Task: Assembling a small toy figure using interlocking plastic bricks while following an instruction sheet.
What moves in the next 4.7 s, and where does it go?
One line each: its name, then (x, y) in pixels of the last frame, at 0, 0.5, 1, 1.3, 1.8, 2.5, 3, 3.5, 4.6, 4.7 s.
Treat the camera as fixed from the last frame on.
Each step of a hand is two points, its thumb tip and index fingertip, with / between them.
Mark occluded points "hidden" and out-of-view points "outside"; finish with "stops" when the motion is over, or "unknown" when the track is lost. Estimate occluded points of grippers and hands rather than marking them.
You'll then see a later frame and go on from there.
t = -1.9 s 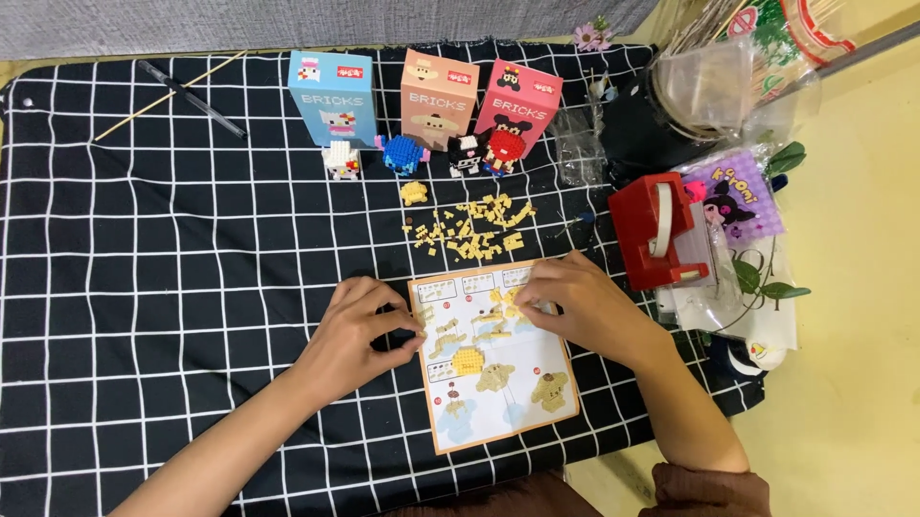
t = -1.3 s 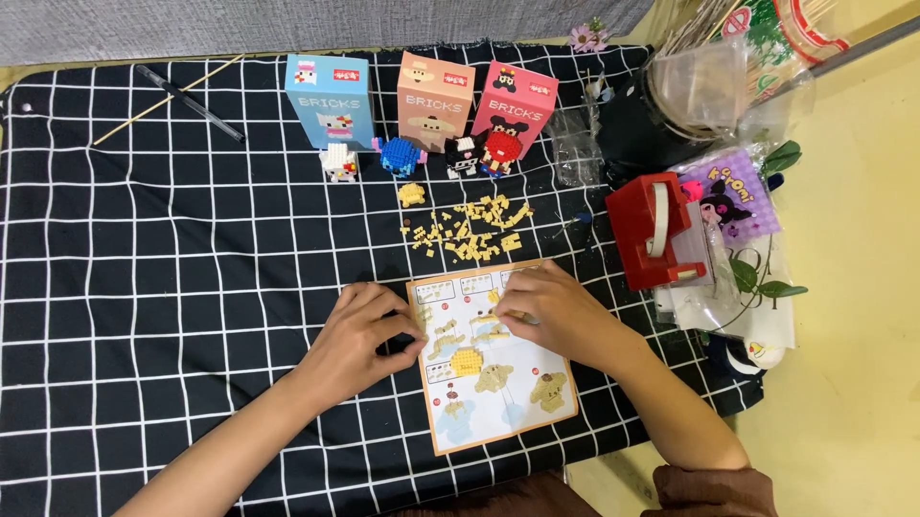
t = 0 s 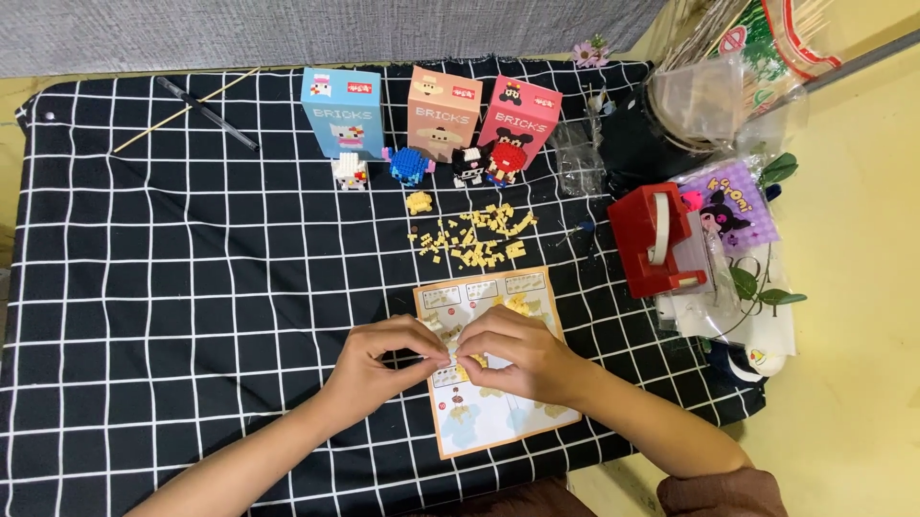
small yellow brick assembly: (451, 356) (448, 351) (445, 350) (442, 352) (442, 349) (442, 351) (440, 334) (449, 338) stops
left hand: (443, 361)/(449, 358) (445, 358)/(451, 329) (442, 359)/(440, 319) (440, 358)/(439, 320) (439, 355)/(430, 316) (438, 356)/(433, 310) (434, 339)/(437, 307) (447, 347)/(446, 301) (460, 353)/(446, 283) (459, 353)/(445, 283)
right hand: (460, 359)/(456, 359) (457, 353)/(452, 353) (456, 350)/(449, 350) (454, 350)/(448, 350) (456, 349)/(449, 349) (457, 347)/(448, 346) (503, 330)/(504, 331) (487, 336)/(477, 338) (472, 346)/(458, 341) (472, 346)/(458, 342)

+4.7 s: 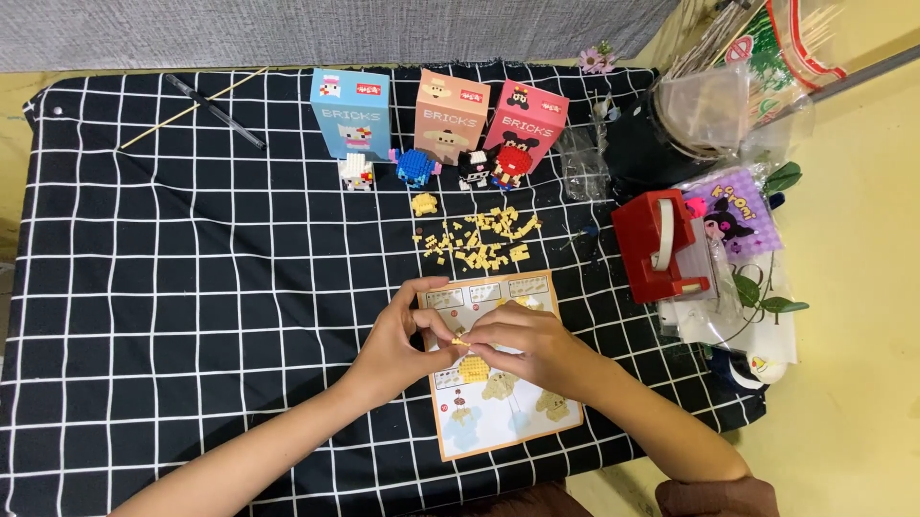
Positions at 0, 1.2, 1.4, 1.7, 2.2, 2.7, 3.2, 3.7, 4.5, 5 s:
small yellow brick assembly: (459, 342) (449, 324) (450, 328) (453, 333) (453, 334) (455, 339) (457, 340) (459, 338) (449, 328) (441, 320)
left hand: (462, 356)/(450, 286) (448, 339)/(443, 272) (448, 342)/(444, 273) (449, 348)/(441, 271) (453, 351)/(444, 275) (451, 355)/(448, 278) (458, 357)/(452, 283) (455, 352)/(432, 298) (437, 339)/(442, 293) (431, 333)/(440, 293)
right hand: (476, 349)/(462, 344) (462, 328)/(453, 329) (464, 330)/(455, 333) (468, 334)/(457, 336) (469, 336)/(460, 339) (467, 339)/(460, 343) (469, 339)/(460, 342) (469, 346)/(460, 334) (533, 311)/(522, 312) (523, 328)/(533, 335)

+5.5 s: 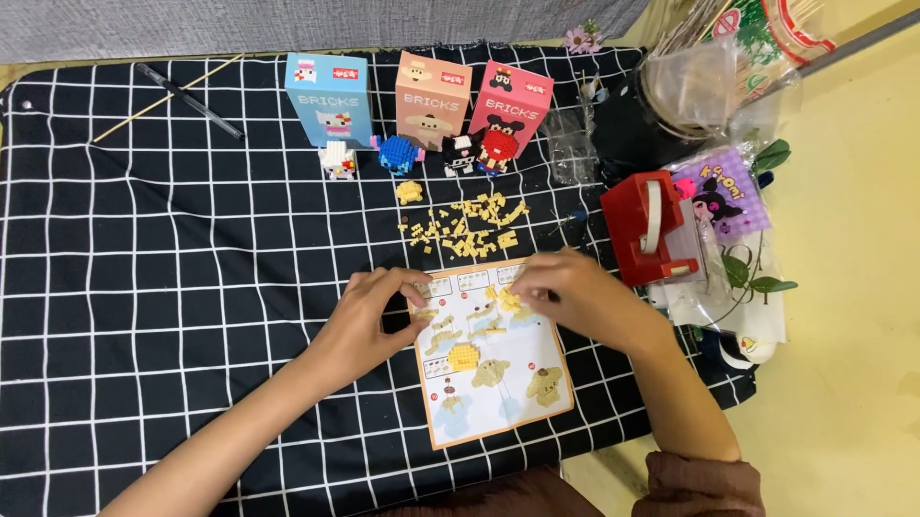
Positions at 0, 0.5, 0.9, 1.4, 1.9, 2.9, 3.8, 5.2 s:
left hand: (419, 325)/(429, 288) (438, 334)/(439, 302) (437, 333)/(440, 300) (441, 323)/(445, 294) (450, 317)/(459, 305) (494, 289)/(502, 283) (466, 308)/(471, 304) (470, 331)/(467, 332)
right hand: (523, 300)/(521, 304) (527, 300)/(526, 308) (516, 290)/(512, 293) (507, 284)/(502, 286) (506, 285)/(502, 288) (502, 286)/(495, 287) (527, 309)/(523, 309) (516, 290)/(511, 292)

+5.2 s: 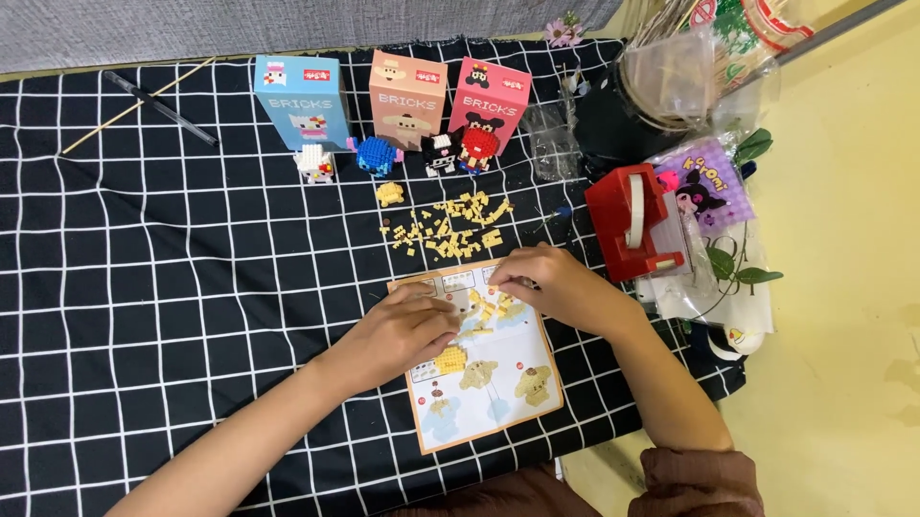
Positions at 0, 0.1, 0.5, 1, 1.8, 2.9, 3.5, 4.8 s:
small yellow brick assembly: hidden hidden hidden (451, 311) (451, 313) (448, 319) (446, 317) (445, 329)
left hand: (455, 333)/(451, 334) (454, 333)/(450, 334) (453, 330)/(455, 328) (443, 317)/(451, 309) (448, 317)/(447, 309) (450, 322)/(449, 319) (446, 321)/(446, 317) (440, 339)/(449, 329)
right hand: (500, 290)/(495, 292) (498, 293)/(494, 295) (483, 300)/(489, 305) (476, 302)/(482, 303) (460, 309)/(453, 310) (455, 322)/(453, 322) (456, 321)/(450, 318) (454, 331)/(447, 334)

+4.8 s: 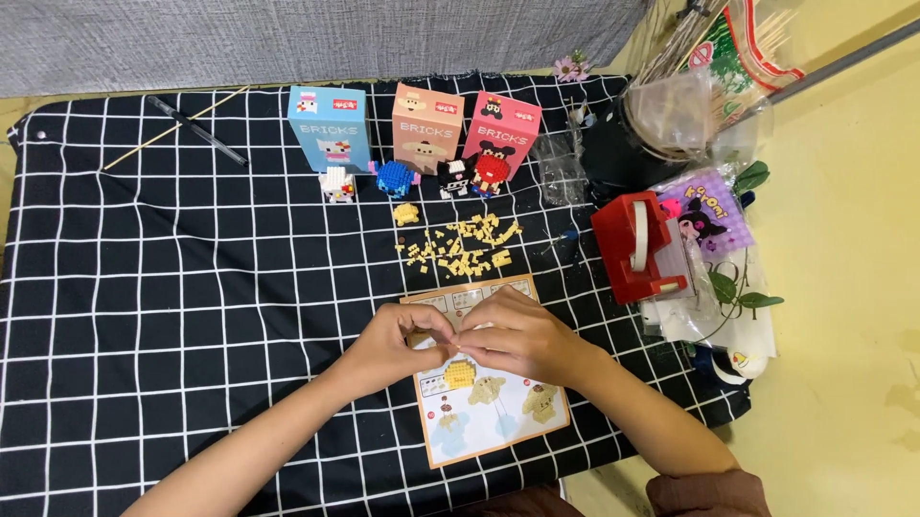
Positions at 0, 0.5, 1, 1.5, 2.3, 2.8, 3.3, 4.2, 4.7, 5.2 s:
small yellow brick assembly: (456, 342) (465, 335) (472, 320) (473, 322) (468, 335) (462, 339) (440, 326) (449, 341) (450, 328) (450, 326)
left hand: (450, 353)/(459, 342) (460, 342)/(466, 333) (469, 327)/(474, 316) (471, 326)/(476, 315) (468, 347)/(469, 335) (466, 350)/(464, 343) (444, 324)/(441, 326) (457, 343)/(457, 339) (456, 344)/(460, 338) (454, 338)/(466, 339)
right hand: (464, 344)/(458, 346) (470, 333)/(467, 336) (475, 320)/(471, 318) (475, 317)/(473, 316) (480, 336)/(471, 338) (470, 342)/(466, 347) (497, 349)/(506, 356) (471, 346)/(457, 345) (471, 337)/(457, 333) (466, 335)/(454, 330)

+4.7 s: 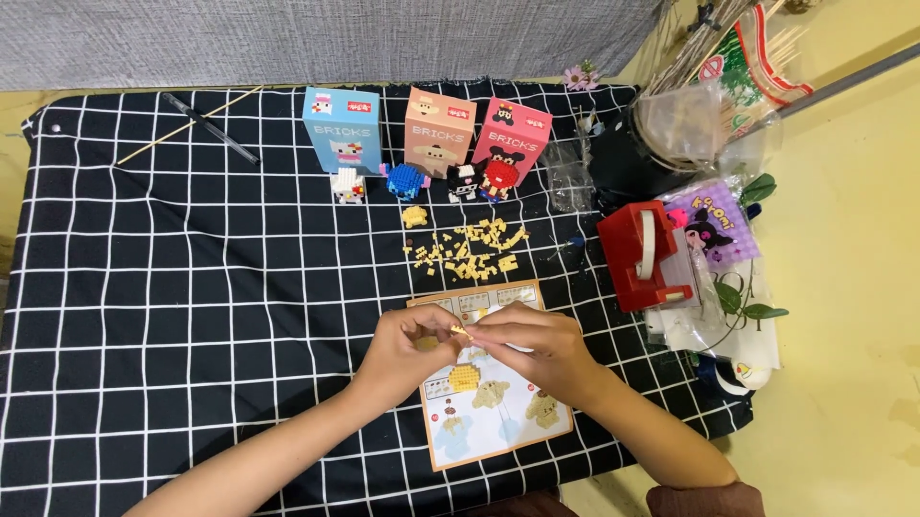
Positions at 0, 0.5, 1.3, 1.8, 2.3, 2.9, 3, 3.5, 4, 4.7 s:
right hand: (480, 340)/(466, 336) (474, 338)/(463, 333) (473, 338)/(475, 318) (474, 341)/(478, 327) (475, 339)/(479, 328) (477, 340)/(477, 321) (477, 340)/(477, 322) (475, 339)/(473, 322) (478, 342)/(473, 332) (478, 346)/(474, 336)

